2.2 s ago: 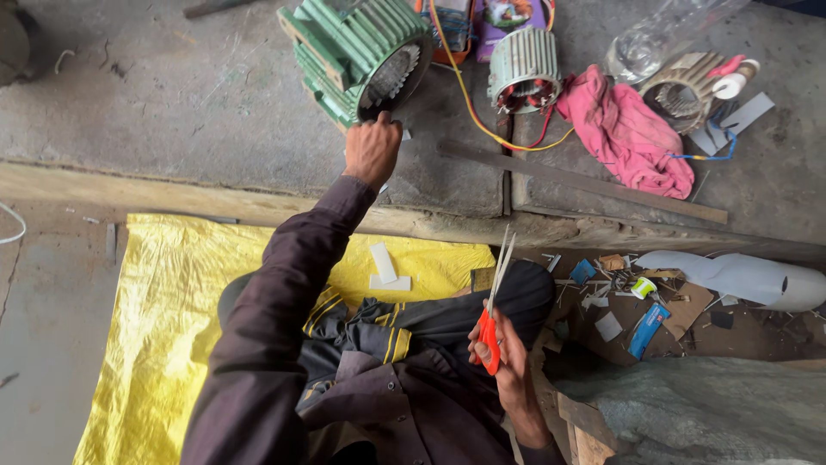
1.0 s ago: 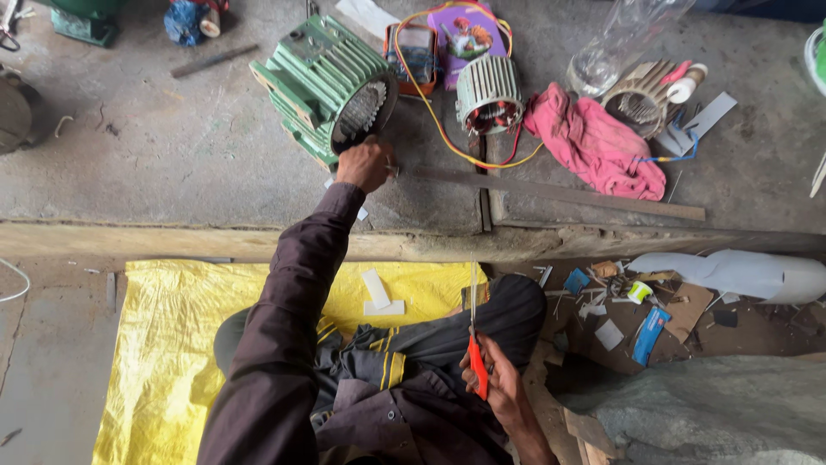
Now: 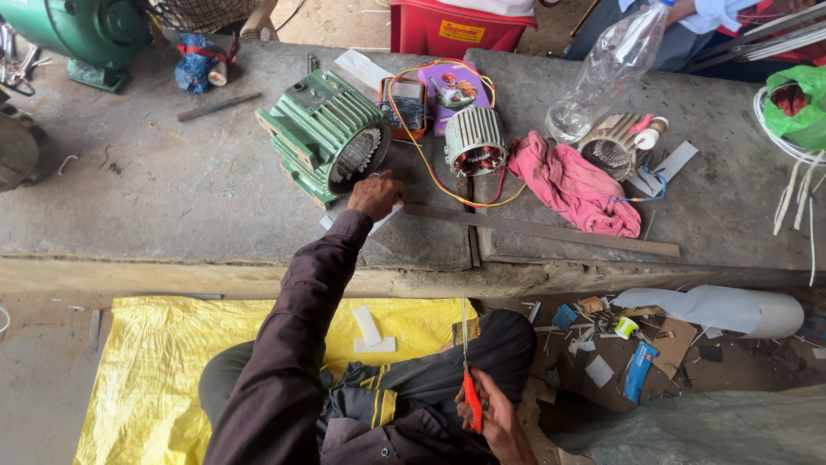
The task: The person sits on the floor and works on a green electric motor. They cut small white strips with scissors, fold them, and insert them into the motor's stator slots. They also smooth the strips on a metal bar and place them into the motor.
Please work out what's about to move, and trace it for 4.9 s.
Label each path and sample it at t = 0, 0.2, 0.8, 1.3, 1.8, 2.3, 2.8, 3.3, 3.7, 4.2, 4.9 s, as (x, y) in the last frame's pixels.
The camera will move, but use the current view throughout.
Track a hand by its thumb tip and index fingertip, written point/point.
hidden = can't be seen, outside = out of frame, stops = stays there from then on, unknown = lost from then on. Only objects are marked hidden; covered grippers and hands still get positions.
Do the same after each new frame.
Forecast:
orange-handled scissors: (469, 372) (470, 372) (479, 321) (453, 291) (478, 298) (435, 376) (436, 372) (439, 372) (442, 376) stops
white insulation strip: (387, 216) (391, 200) (409, 299) (408, 352) (423, 336) (398, 334) (396, 337) (399, 338) (403, 337) stops
left hand: (402, 199)/(401, 196) (402, 172)/(405, 166) (412, 291)/(420, 263) (416, 336)/(435, 291) (423, 338)/(423, 333) (406, 327)/(403, 327) (412, 329)/(405, 334) (415, 329)/(403, 334) (418, 330)/(416, 329) stops
right hand: (465, 400)/(467, 364) (466, 400)/(469, 363) (455, 356)/(477, 319) (430, 334)/(453, 283) (445, 333)/(477, 295) (442, 417)/(427, 367) (437, 426)/(425, 371) (438, 428)/(430, 373) (441, 430)/(433, 376) (439, 428)/(433, 375) (440, 433)/(437, 382)

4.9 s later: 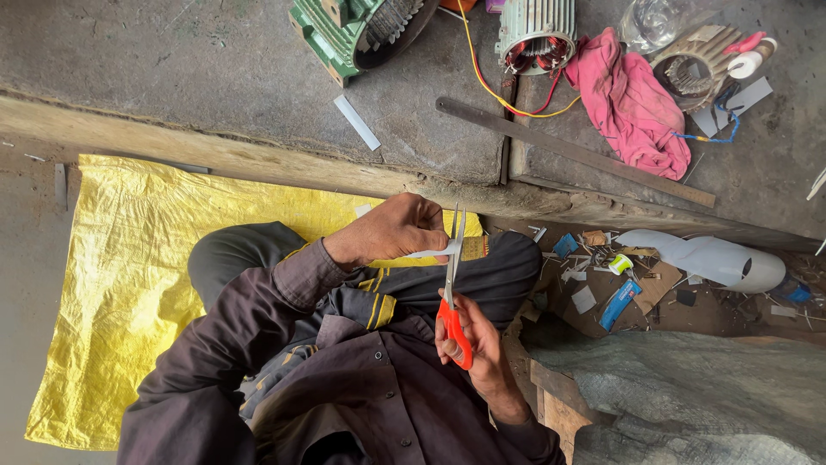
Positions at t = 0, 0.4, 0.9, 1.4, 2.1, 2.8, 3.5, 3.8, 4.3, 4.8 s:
orange-handled scissors: (450, 292) (451, 291) (471, 277) (653, 172) (623, 119) stops
white insulation strip: (432, 251) (430, 259) (429, 255) (340, 288) (336, 287) (344, 288) (352, 274) (353, 273) (383, 264) (404, 267)
left hand: (447, 245)/(439, 247) (449, 252)/(441, 253) (444, 248)/(440, 247) (332, 277)/(333, 279) (321, 277)/(325, 280) (331, 279)/(335, 280) (341, 264)/(346, 264) (343, 263)/(348, 262) (376, 249)/(377, 247) (396, 245)/(398, 242)
right hand: (444, 343)/(444, 293) (447, 341)/(443, 290) (465, 320)/(471, 279) (621, 181)/(639, 184) (613, 99)/(629, 75) (700, 442)/(652, 336) unknown

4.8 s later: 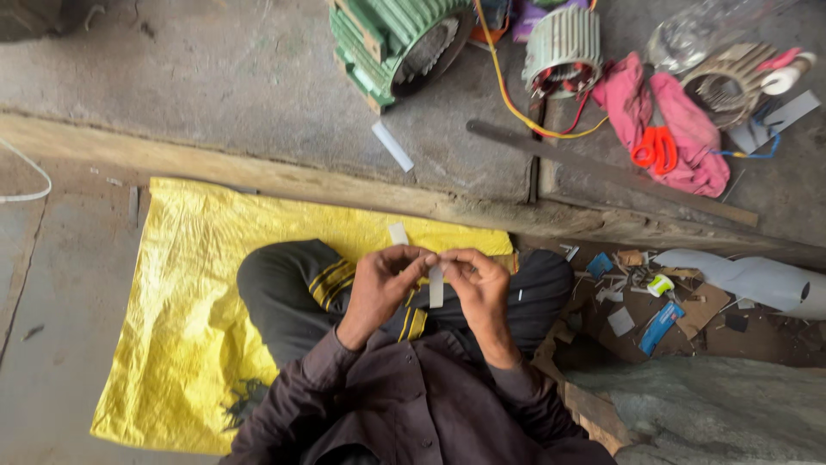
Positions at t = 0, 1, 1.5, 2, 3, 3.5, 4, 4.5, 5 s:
white insulation strip: (436, 282) (448, 278) (448, 282) (453, 280) (441, 279) (378, 222) (367, 180) (362, 134) (362, 134)
white insulation strip: (392, 146) (392, 146) (392, 146) (392, 146) (392, 146) (392, 146) (407, 160) (441, 225) (445, 250)
left hand: (429, 260)/(431, 258) (442, 263)/(441, 251) (444, 268)/(445, 254) (446, 264)/(448, 257) (444, 264)/(446, 259) (390, 209)/(389, 207) (362, 153)/(360, 150) (438, 217)/(438, 209) (442, 224)/(443, 219)
right hand: (444, 264)/(444, 255) (458, 259)/(461, 250) (457, 262)/(460, 252) (462, 261)/(466, 252) (457, 266)/(459, 258) (444, 227)/(446, 210) (424, 177)/(429, 173) (458, 208)/(464, 189) (455, 223)/(455, 215)

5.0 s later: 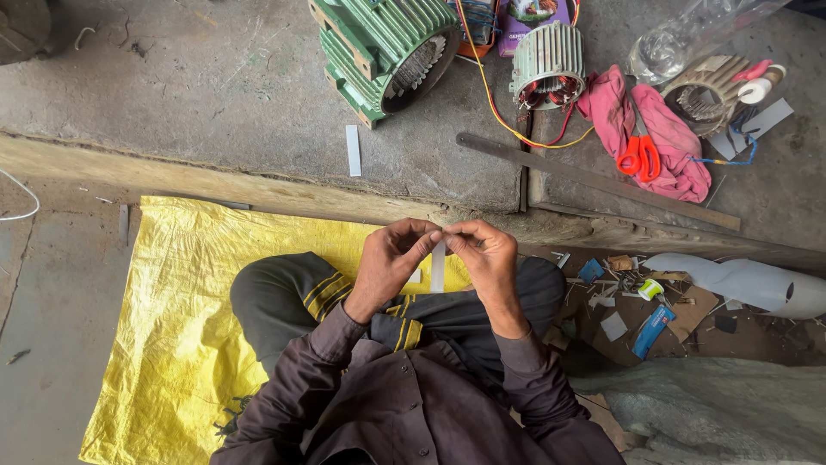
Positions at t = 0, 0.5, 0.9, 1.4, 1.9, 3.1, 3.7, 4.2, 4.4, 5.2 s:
white insulation strip: (438, 264) (441, 263) (441, 268) (444, 274) (448, 268) (387, 223) (415, 162) (436, 150) stops
left hand: (435, 238)/(436, 233) (437, 237)/(440, 227) (439, 245)/(438, 233) (442, 249)/(442, 237) (447, 248)/(450, 239) (414, 215)/(412, 208) (437, 178)/(444, 158) (475, 203)/(459, 156) (478, 212)/(457, 163) (482, 210)/(457, 168)
right hand: (447, 237)/(447, 229) (451, 234)/(451, 227) (452, 243)/(454, 231) (456, 248)/(459, 237) (462, 246)/(464, 236) (459, 230)/(459, 218) (463, 153)/(466, 142) (468, 145)/(465, 136) (468, 149)/(466, 139) (464, 158)/(458, 146)

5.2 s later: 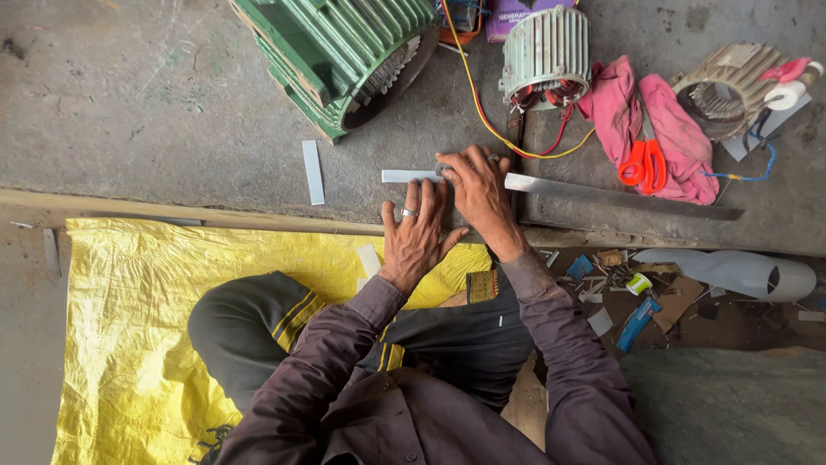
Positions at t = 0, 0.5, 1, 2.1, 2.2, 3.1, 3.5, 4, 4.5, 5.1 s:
white insulation strip: (410, 177) (412, 172) (411, 169) (417, 160) (415, 159) (432, 294) (435, 298) (400, 158) (399, 164) (400, 170)
long flat metal ruler: (590, 194) (592, 194) (596, 194) (596, 205) (596, 202) (605, 235) (605, 235) (605, 235) (598, 204) (583, 203)
left hand: (467, 229)/(438, 182) (467, 228)/(438, 179) (456, 230)/(424, 176) (459, 224)/(427, 168) (454, 224)/(428, 177) (427, 310)/(428, 300) (430, 316)/(431, 308) (420, 171)/(412, 159) (427, 193)/(422, 163) (451, 229)/(429, 181)
right hand: (445, 171)/(438, 157) (445, 160)/(443, 149) (444, 169)/(442, 158) (445, 170)/(449, 160) (447, 167)/(452, 157) (443, 299)/(449, 299) (443, 296)/(449, 292) (457, 177)/(464, 155) (441, 160)/(445, 144) (434, 172)/(435, 160)

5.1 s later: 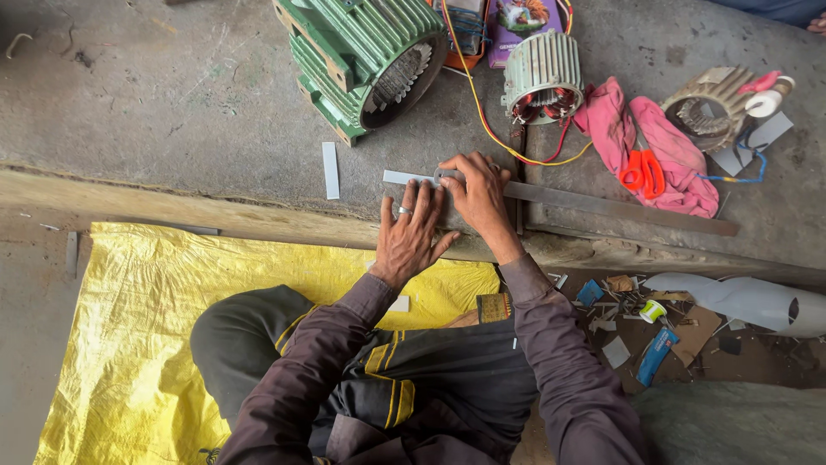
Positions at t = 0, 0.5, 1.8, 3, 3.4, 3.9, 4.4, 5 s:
white insulation strip: (330, 171) (330, 171) (330, 171) (330, 171) (330, 171) (330, 171) (365, 228) (410, 275)
white insulation strip: (410, 180) (412, 180) (413, 171) (436, 207) (409, 258) (275, 149) stops
long flat metal ruler: (586, 201) (587, 202) (593, 203) (597, 226) stops
left hand: (459, 236)/(438, 188) (459, 231)/(438, 185) (452, 226)/(434, 173) (431, 197)/(433, 185) (400, 235)/(402, 229) (254, 154)/(230, 136) (330, 246)/(332, 226) (399, 274)/(395, 262)
right hand: (442, 180)/(443, 168) (444, 175)/(445, 165) (445, 160)/(447, 147) (465, 184)/(481, 136) (414, 244)/(413, 230) (333, 214)/(335, 178) (402, 224)/(402, 214) (417, 270)/(426, 257)

